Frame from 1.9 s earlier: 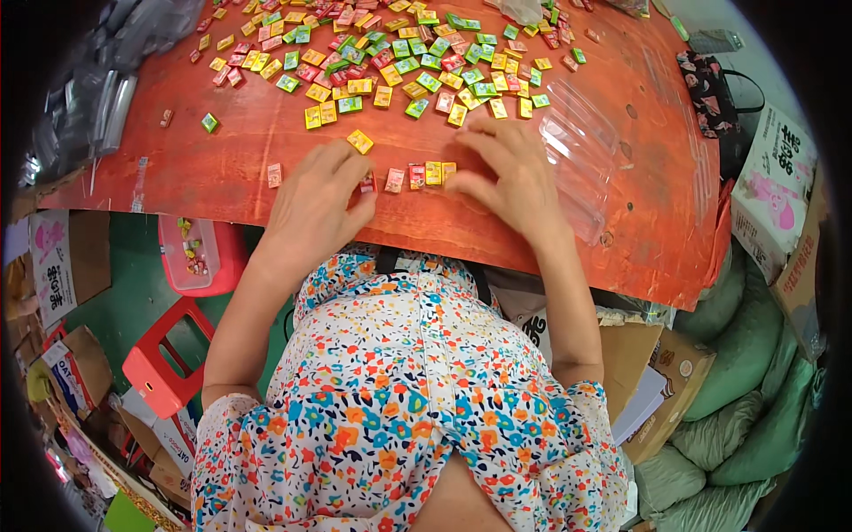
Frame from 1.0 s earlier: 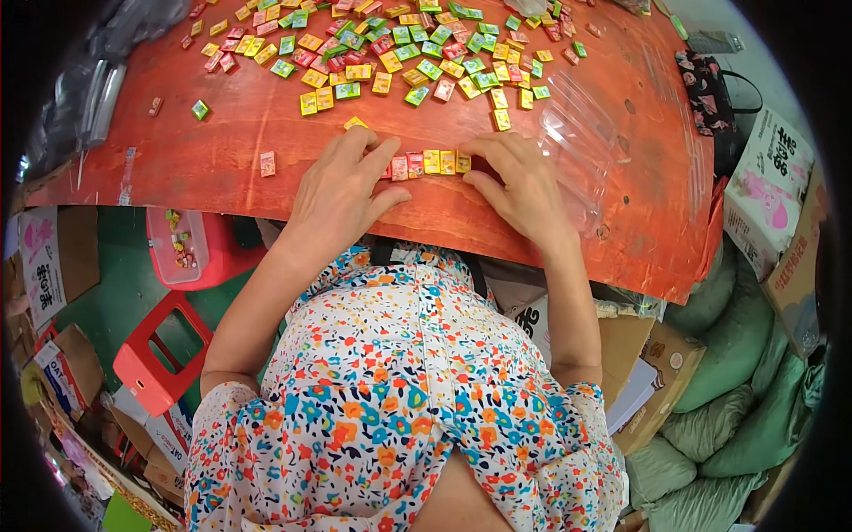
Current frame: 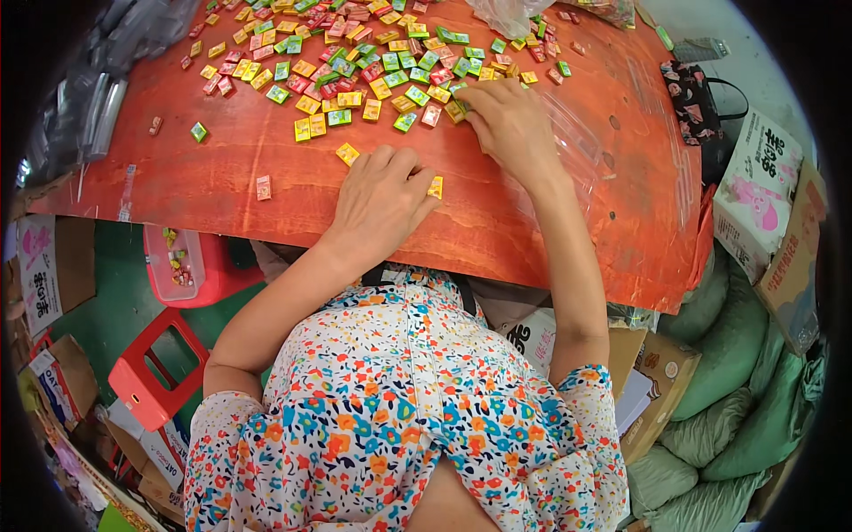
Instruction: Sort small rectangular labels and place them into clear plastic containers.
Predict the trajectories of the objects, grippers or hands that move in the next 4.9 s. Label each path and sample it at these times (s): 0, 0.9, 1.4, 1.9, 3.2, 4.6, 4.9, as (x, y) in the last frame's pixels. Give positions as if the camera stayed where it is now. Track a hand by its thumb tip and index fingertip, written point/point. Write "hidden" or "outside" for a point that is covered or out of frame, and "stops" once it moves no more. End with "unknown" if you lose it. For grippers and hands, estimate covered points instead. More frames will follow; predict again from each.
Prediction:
red label: hidden (370, 193) (370, 193) (370, 194) (515, 196) (521, 207) (521, 207)
pink label: (386, 192) (386, 192) (386, 192) (386, 192) (524, 201) (531, 211) (531, 211)
red label: (402, 188) (401, 189) (401, 189) (401, 189) (535, 207) (541, 216) (541, 216)
yellow label: (418, 185) (418, 185) (418, 185) (418, 185) (545, 211) (549, 224) hidden
yellow label: (435, 188) (435, 188) (435, 188) (435, 188) (554, 220) hidden hidden
green label: (462, 104) (450, 181) (450, 181) (447, 181) (567, 227) hidden (570, 229)
pink label: (431, 116) (433, 115) (477, 159) (464, 181) (577, 234) hidden (577, 235)
left hand: (431, 201)/(427, 175) (367, 213)/(355, 165) (382, 209)/(370, 177) (385, 210)/(374, 173) (504, 228)/(529, 180) (394, 172)/(396, 133) (418, 135)/(414, 116)
right hand: (475, 107)/(470, 84) (427, 123)/(434, 101) (474, 165)/(471, 139) (461, 197)/(456, 163) (548, 239)/(566, 211) (496, 99)/(497, 78) (475, 160)/(478, 135)

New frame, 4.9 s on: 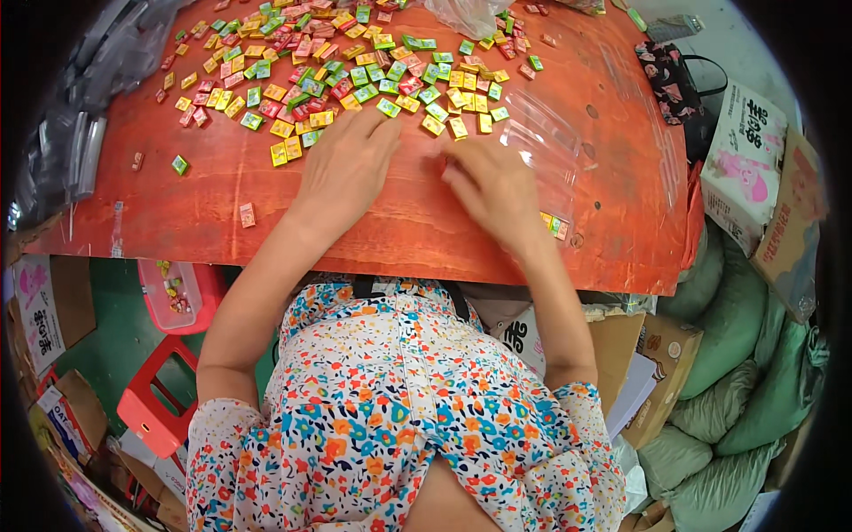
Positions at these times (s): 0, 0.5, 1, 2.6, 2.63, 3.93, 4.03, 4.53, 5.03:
red label: (449, 170) (407, 184) stops
yellow label: hidden (419, 158) (392, 182) stops
yellow label: hidden (460, 168) (422, 182) (422, 182) (422, 182) (422, 182) (422, 182) (422, 182) (415, 182)
green label: hidden hidden hidden (414, 86) (420, 93) (437, 173) (437, 173) (437, 173) (426, 182)
pink label: hidden hidden hidden hidden hidden (459, 129) (456, 154) hidden hidden
pink label: hidden hidden hidden hidden hidden (350, 131) (354, 182) hidden hidden
left hand: (395, 148)/(389, 129) (416, 163)/(409, 148) (441, 120)/(434, 107) (444, 204)/(437, 180) (439, 204)/(432, 178) (358, 133)/(355, 123) (356, 166)/(355, 157) (381, 205)/(371, 172) (382, 201)/(374, 170)
right hand: (454, 166)/(455, 141) (465, 173)/(459, 153) (450, 95)/(441, 80) (418, 99)/(418, 84) (424, 107)/(423, 91) (455, 136)/(461, 118) (453, 160)/(459, 141) (442, 192)/(429, 152) (425, 191)/(427, 170)

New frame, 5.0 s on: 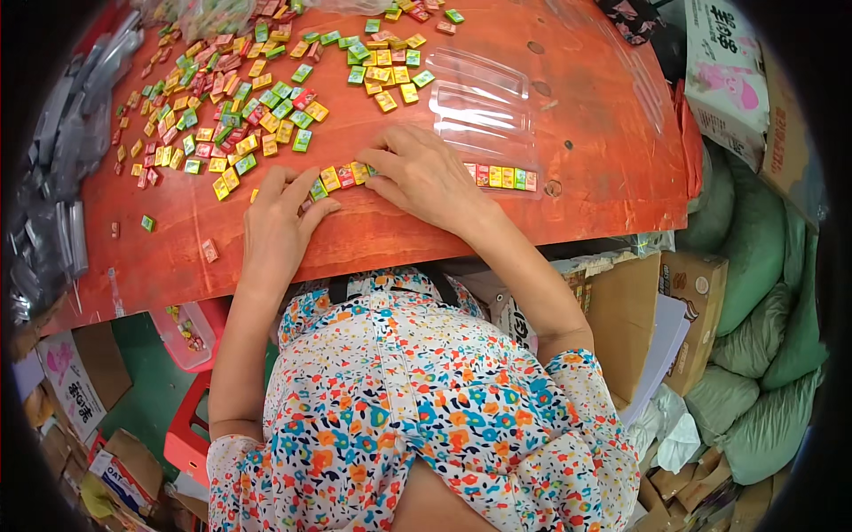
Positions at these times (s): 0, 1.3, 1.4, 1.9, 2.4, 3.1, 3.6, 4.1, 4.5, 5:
red label: (346, 177) (478, 133) (477, 134) (489, 135) hidden hidden hidden (493, 138) hidden hidden
yellow label: (330, 180) (464, 130) (462, 131) (475, 131) hidden hidden hidden (482, 133) hidden hidden
yellow label: (359, 173) (489, 136) (489, 137) hidden hidden hidden hidden (504, 143) hidden hidden
green label: (318, 189) hidden hidden (464, 127) hidden hidden hidden (474, 131) hidden hidden
green label: (371, 170) hidden hidden hidden hidden hidden hidden (516, 149) hidden hidden
green label: hidden hidden hidden hidden hidden (328, 180) (321, 182) (297, 197) (303, 199) (293, 205)
clear plastic container: (482, 144) (471, 132) (471, 133) (486, 133) (495, 133) (511, 139) stops
left hand: (330, 201)/(314, 174) (457, 189)/(451, 113) (458, 187)/(452, 112) (475, 186)/(456, 111) (402, 164)/(387, 110) (347, 191)/(321, 146) (303, 198)/(292, 173) (298, 211)/(282, 195) (304, 211)/(286, 203) (295, 215)/(281, 207)
right hand: (370, 179)/(365, 158) (484, 177)/(494, 126) (485, 180)/(495, 128) unknown

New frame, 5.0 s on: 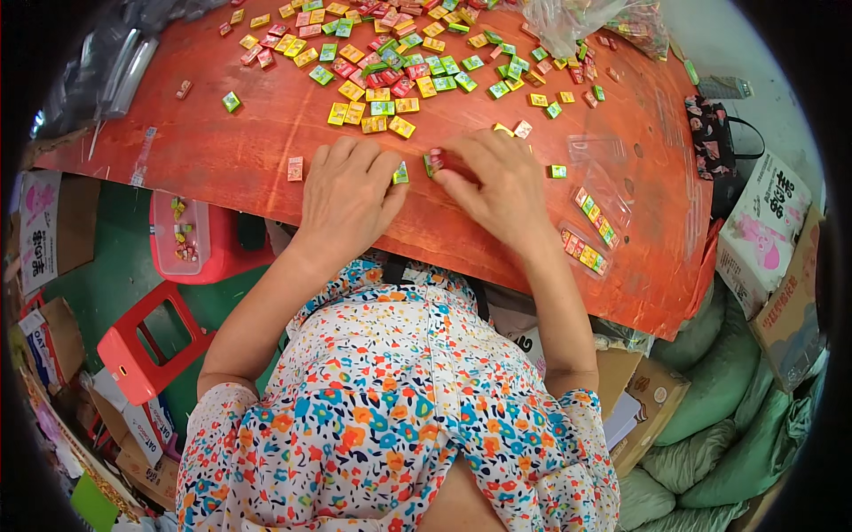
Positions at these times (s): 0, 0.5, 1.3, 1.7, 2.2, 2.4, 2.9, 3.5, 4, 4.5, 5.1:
green label: (401, 173) (414, 173) (415, 170) (415, 174) hidden hidden hidden hidden (401, 166) (405, 174) (494, 180)
red label: (435, 160) (427, 162) (429, 161) (427, 163) hidden hidden hidden hidden (419, 175) (421, 179) (506, 186)
green label: (429, 166) (441, 161) (443, 160) (443, 160) (440, 162) (434, 170) hidden hidden (436, 176) (436, 179) (517, 190)
yellow label: hidden hidden (469, 194) (469, 194) (469, 194) (466, 192) (452, 177) (452, 177) (452, 177) (450, 178) (563, 192)
left hand: (396, 182)/(391, 168) (414, 190)/(412, 158) (402, 193)/(404, 158) (425, 190)/(422, 142) (438, 183)/(431, 149) (430, 186)/(429, 161) (463, 132)/(470, 112) (493, 130)/(490, 116) (373, 191)/(372, 160) (400, 194)/(399, 160) (493, 189)/(493, 163)
right hand: (444, 173)/(447, 144) (448, 175)/(449, 144) (470, 153)/(466, 132) (462, 164)/(455, 134) (498, 154)/(510, 123) (465, 206)/(469, 171) (484, 203)/(494, 176) (517, 130)/(523, 114) (474, 192)/(472, 161) (446, 194)/(448, 158) (513, 205)/(525, 179)

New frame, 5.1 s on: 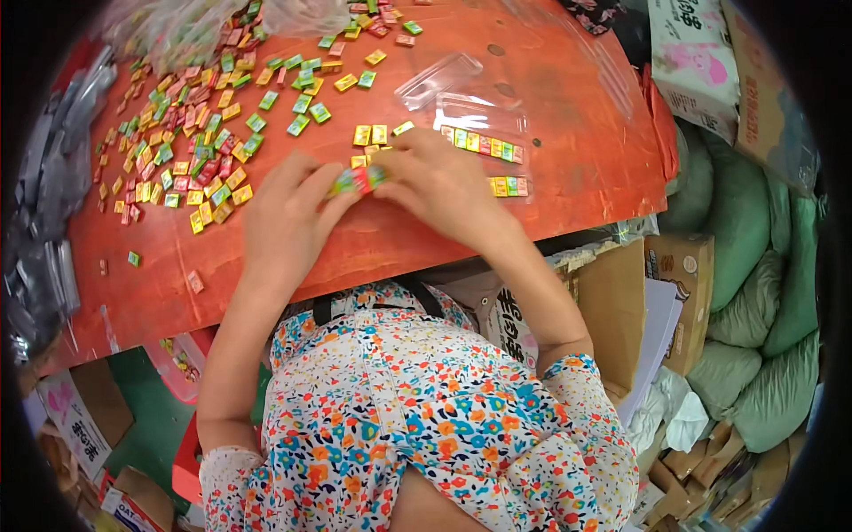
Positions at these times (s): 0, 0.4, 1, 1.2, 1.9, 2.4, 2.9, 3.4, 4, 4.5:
green label: (346, 182) (466, 112) (466, 114) (467, 115) hidden hidden hidden hidden hidden hidden
red label: (361, 180) (478, 114) (477, 117) hidden hidden hidden hidden hidden hidden hidden
green label: (375, 176) (489, 114) (487, 121) hidden hidden hidden hidden hidden hidden hidden
yellow label: (435, 142) (501, 115) hidden hidden hidden hidden hidden hidden hidden hidden
clear plastic container: (439, 81) (439, 81) (439, 81) (439, 81) (431, 78) (463, 82) stops
left hand: (349, 191)/(334, 170) (464, 124)/(457, 105) (451, 171)/(440, 102) (447, 175)/(433, 107) (414, 200)/(390, 133) (307, 154)/(270, 109) (290, 142)/(271, 107) (282, 152)/(278, 153) (262, 216)/(258, 198) (236, 237)/(224, 224)
right hand: (382, 191)/(375, 161) (491, 123)/(488, 99) (479, 141)/(481, 100) (472, 150)/(471, 106) (458, 86)/(459, 80) (346, 95)/(337, 66) (336, 64)/(335, 47) (338, 112)/(325, 101) (331, 169)/(318, 148) (241, 159)/(234, 144)

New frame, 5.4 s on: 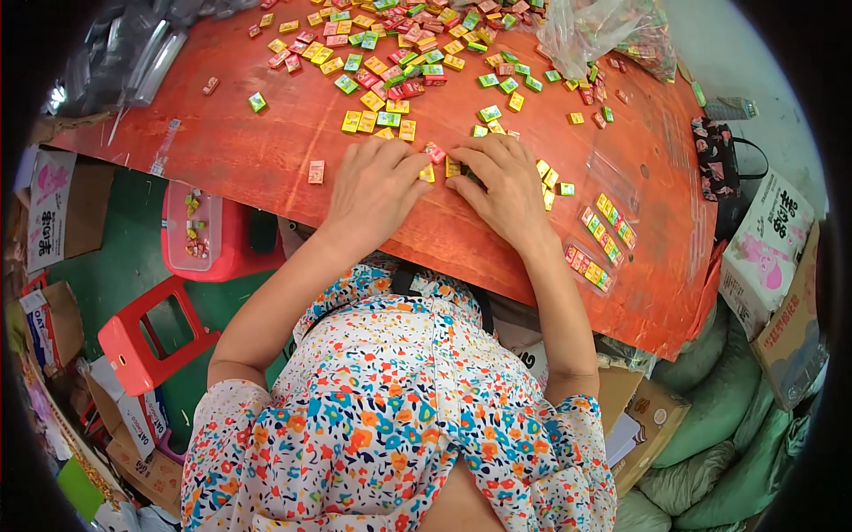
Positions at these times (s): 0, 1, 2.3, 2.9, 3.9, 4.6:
left hand: (421, 186)/(422, 164) (373, 114)/(373, 110) (416, 186)/(401, 166) (439, 193)/(430, 162) (387, 141)/(382, 124) (368, 122)/(371, 104)
right hand: (455, 180)/(456, 152) (474, 167)/(473, 150) (460, 182)/(461, 155) (468, 182)/(476, 154) (459, 185)/(466, 160) (467, 192)/(468, 169)

